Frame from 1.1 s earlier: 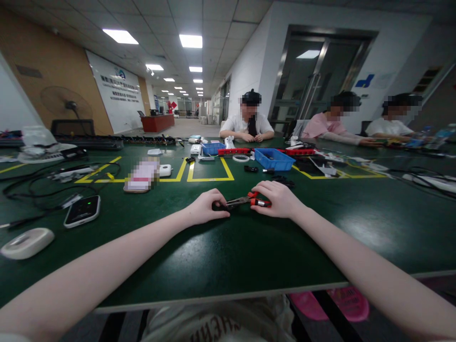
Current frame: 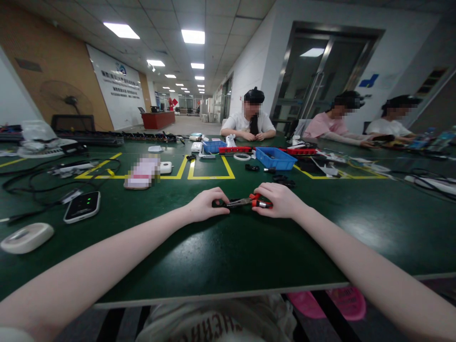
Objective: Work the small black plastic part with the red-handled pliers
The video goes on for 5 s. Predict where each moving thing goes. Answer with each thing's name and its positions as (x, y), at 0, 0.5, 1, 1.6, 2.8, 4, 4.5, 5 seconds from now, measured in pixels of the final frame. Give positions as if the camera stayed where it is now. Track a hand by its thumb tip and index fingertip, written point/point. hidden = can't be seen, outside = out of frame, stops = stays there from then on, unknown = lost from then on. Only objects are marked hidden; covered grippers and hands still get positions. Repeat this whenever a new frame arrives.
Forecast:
left hand: (229, 211)/(229, 206) (229, 212)/(229, 205) (226, 209)/(231, 204) (227, 210)/(231, 205) (228, 211)/(229, 207) (228, 211)/(232, 199) (230, 215)/(222, 207) (230, 215)/(220, 209)

